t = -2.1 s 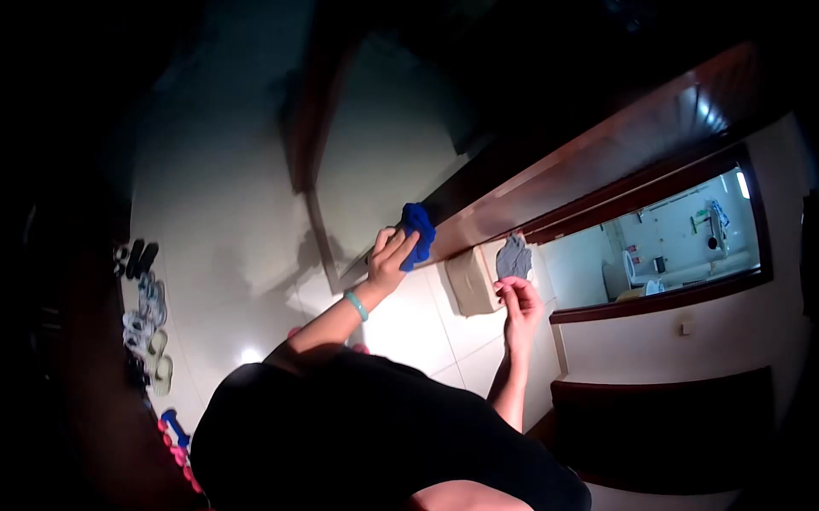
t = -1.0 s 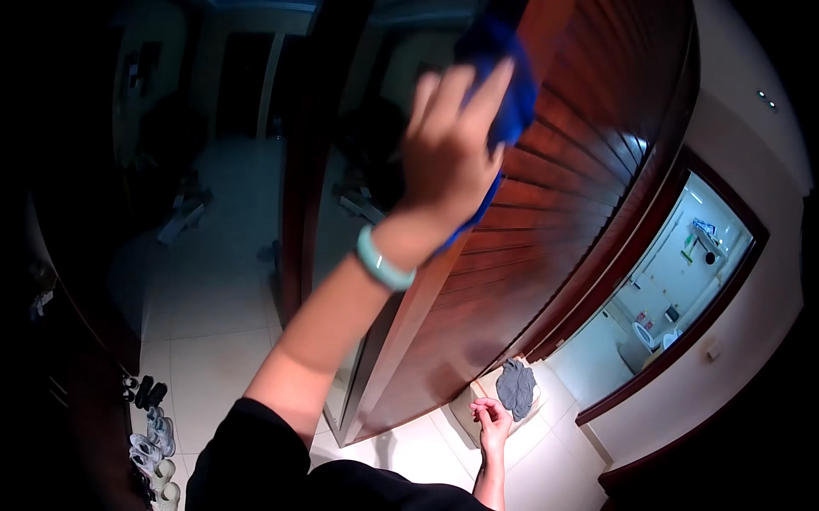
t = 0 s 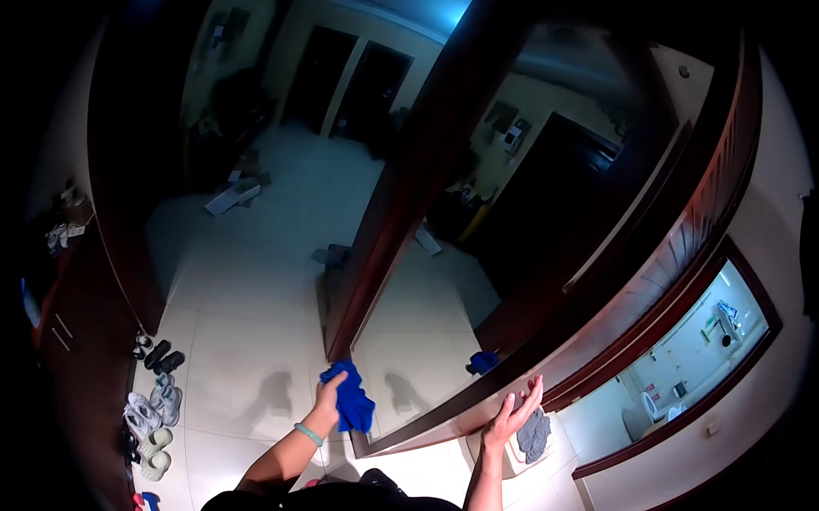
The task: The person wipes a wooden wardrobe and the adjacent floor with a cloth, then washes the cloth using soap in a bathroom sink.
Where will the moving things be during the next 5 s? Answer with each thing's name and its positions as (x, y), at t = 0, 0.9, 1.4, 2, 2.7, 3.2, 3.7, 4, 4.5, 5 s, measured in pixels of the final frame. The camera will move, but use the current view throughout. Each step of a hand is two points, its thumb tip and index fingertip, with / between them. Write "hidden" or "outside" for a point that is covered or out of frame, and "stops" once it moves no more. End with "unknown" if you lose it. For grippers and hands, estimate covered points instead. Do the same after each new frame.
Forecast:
blue cleaning cloth: (351, 397) (460, 82) (509, 28) (408, 157) (364, 316) (328, 367) (332, 347) (306, 371) (324, 366) (341, 367)
left hand: (347, 373)/(350, 372) (466, 67)/(472, 48) (525, 24)/(537, 17) (444, 154)/(454, 140) (354, 320)/(367, 308) (331, 359)/(335, 363) (328, 340)/(332, 352) (309, 357)/(314, 362) (326, 359)/(329, 353) (343, 374)/(343, 362)
right hand: (515, 394)/(541, 377) (538, 124)/(541, 116) (534, 61)/(542, 50) (548, 439)/(563, 446) (596, 474)/(606, 472) (584, 457)/(594, 456) (566, 454)/(573, 448) (501, 446)/(509, 440) (359, 466)/(355, 463) (341, 457)/(344, 459)

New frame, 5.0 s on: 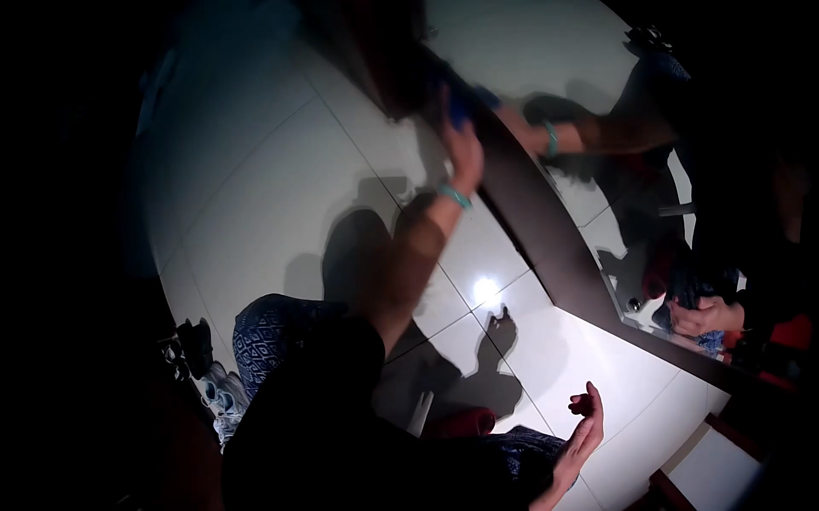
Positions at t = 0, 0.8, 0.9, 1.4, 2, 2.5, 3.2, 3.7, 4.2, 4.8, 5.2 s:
blue cleaning cloth: (450, 105) (414, 60) (417, 67) (591, 289) (573, 237) (522, 209) (485, 154) (478, 168) (588, 268) (724, 365) (598, 310)
left hand: (466, 122)/(449, 91) (417, 68)/(400, 45) (424, 75)/(406, 54) (591, 291)/(581, 262) (591, 254)/(563, 228) (531, 213)/(522, 210) (488, 154)/(477, 157) (480, 170)/(468, 165) (592, 267)/(580, 252) (700, 376)/(723, 380) (590, 323)/(611, 320)
right hand: (594, 413)/(588, 387) (570, 410)/(566, 394) (572, 415)/(568, 399) (571, 430)/(570, 410) (562, 446)/(567, 422) (562, 454)/(567, 426) (559, 453)/(568, 419) (561, 449)/(570, 422) (561, 457)/(577, 429) (603, 507)/(596, 481) (594, 503)/(583, 477)

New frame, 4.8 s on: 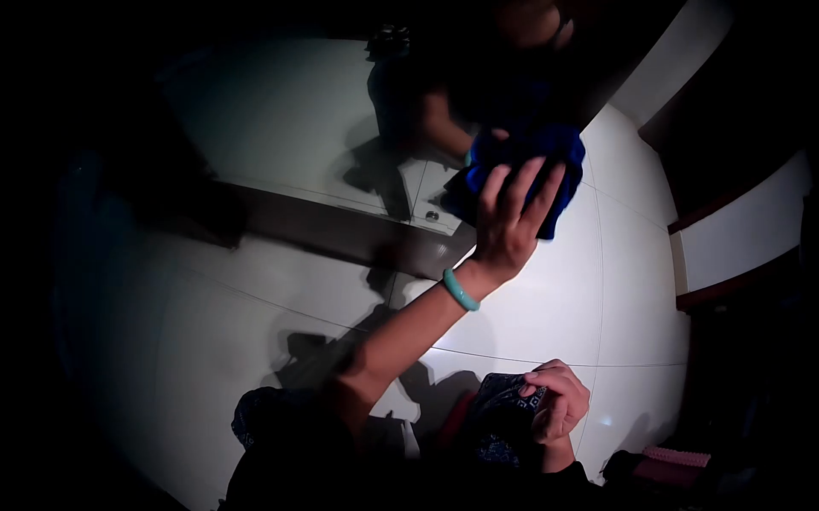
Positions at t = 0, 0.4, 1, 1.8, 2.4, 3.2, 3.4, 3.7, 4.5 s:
blue cleaning cloth: (537, 172) (447, 254) (394, 321) (434, 368) (372, 254) (295, 283) (272, 315) (216, 312) (229, 271)
left hand: (531, 206)/(548, 182) (453, 270)/(464, 251) (404, 309)/(414, 308) (440, 326)/(444, 333) (358, 233)/(362, 239) (275, 263)/(284, 270) (241, 307)/(244, 312) (179, 292)/(189, 288) (254, 236)/(247, 240)
right hand: (559, 392)/(527, 377) (541, 397)/(510, 384) (498, 399)/(490, 377) (467, 383)/(476, 333) (474, 374)/(466, 351) (484, 358)/(482, 345) (481, 359)/(480, 351) (484, 355)/(481, 348) (543, 330)/(554, 316)

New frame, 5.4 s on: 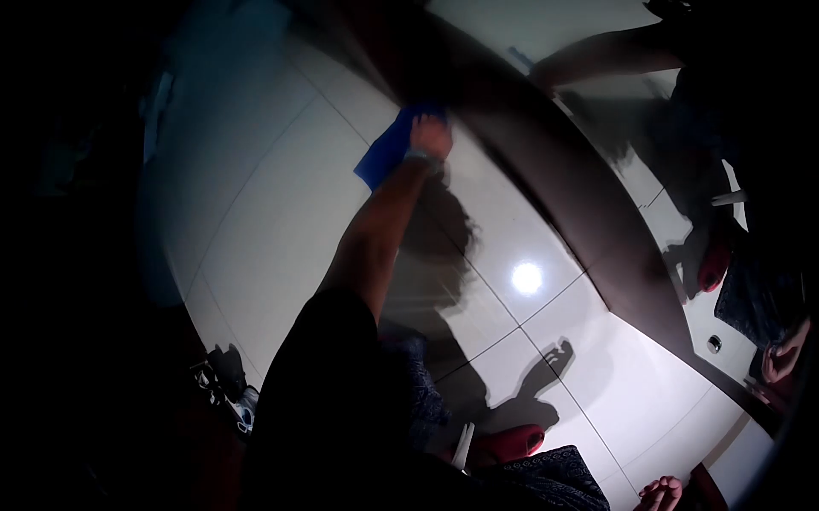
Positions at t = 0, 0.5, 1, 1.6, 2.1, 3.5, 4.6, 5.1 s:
blue cleaning cloth: (393, 144) (394, 144) (397, 143) (388, 149) (389, 146) (421, 146) (421, 152) (391, 145)
left hand: (450, 131)/(435, 128) (450, 135)/(437, 133) (450, 135)/(436, 134) (432, 152)/(419, 141) (435, 143)/(424, 132) (485, 169)/(473, 157) (470, 160)/(465, 161) (421, 150)/(414, 144)
right hand: (659, 494)/(666, 484) (661, 496)/(664, 486) (661, 497)/(661, 487) (660, 497)/(661, 484) (664, 493)/(662, 484) (653, 505)/(650, 496) stops

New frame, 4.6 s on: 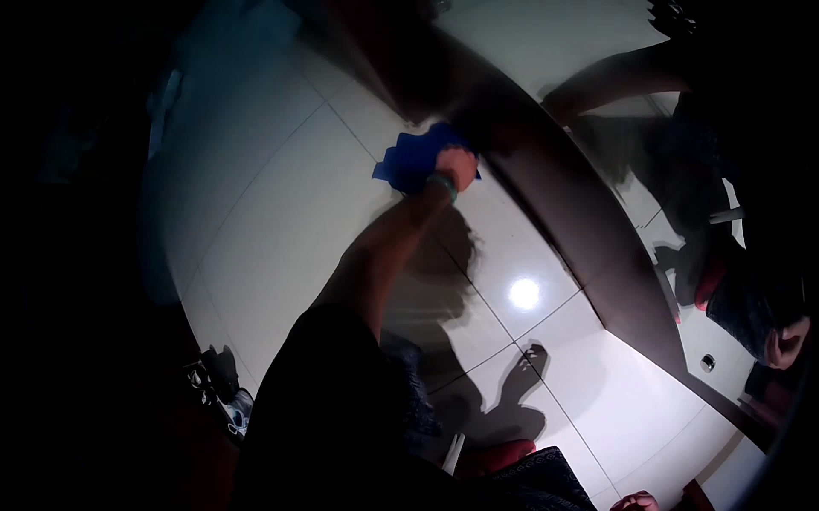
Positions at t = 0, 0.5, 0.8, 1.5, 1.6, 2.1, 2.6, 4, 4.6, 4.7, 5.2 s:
blue cleaning cloth: (418, 157) (388, 149) (367, 159) (371, 147) (369, 139) (380, 153) (462, 257) (443, 193) (449, 195) (449, 195) (462, 199)
left hand: (468, 166)/(462, 167) (418, 155)/(412, 148) (409, 165)/(401, 152) (409, 159)/(400, 147) (407, 139)/(397, 133) (418, 168)/(408, 157) (457, 288)/(457, 276) (339, 183)/(321, 170) stops
right hand: outside/(634, 503) outside/(634, 505) (635, 500)/(639, 491) (640, 481)/(644, 468) (641, 478)/(646, 464) (633, 483)/(637, 469) (494, 388)/(526, 333) (429, 138)/(437, 136) (433, 139)/(441, 139) (435, 141)/(444, 141) (449, 148)/(459, 150)

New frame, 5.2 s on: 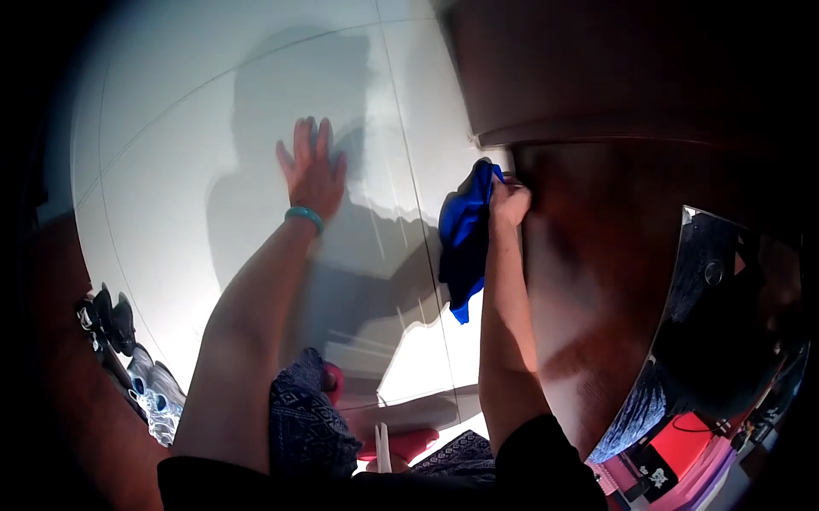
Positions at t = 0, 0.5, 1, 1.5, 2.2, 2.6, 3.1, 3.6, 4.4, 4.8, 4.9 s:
blue cleaning cloth: (468, 233) (466, 227) (457, 223) (457, 225) (445, 366) (459, 455) (437, 439) (456, 484) (440, 456) (458, 499) outside
left hand: (339, 153)/(325, 121) (340, 153)/(326, 120) (343, 159)/(324, 125) (344, 151)/(329, 119) (326, 125)/(311, 97) (426, 51)/(414, 34) (437, 54)/(426, 45) (392, 169)/(394, 157) outside outside outside
right hand: (487, 170)/(494, 178) (493, 161)/(499, 171) (478, 158)/(486, 165) (479, 169)/(490, 176) (459, 388)/(457, 380) (464, 471)/(462, 469) (462, 478)/(462, 479) (459, 498)/(463, 496) (447, 463)/(456, 448) outside/(457, 503) outside

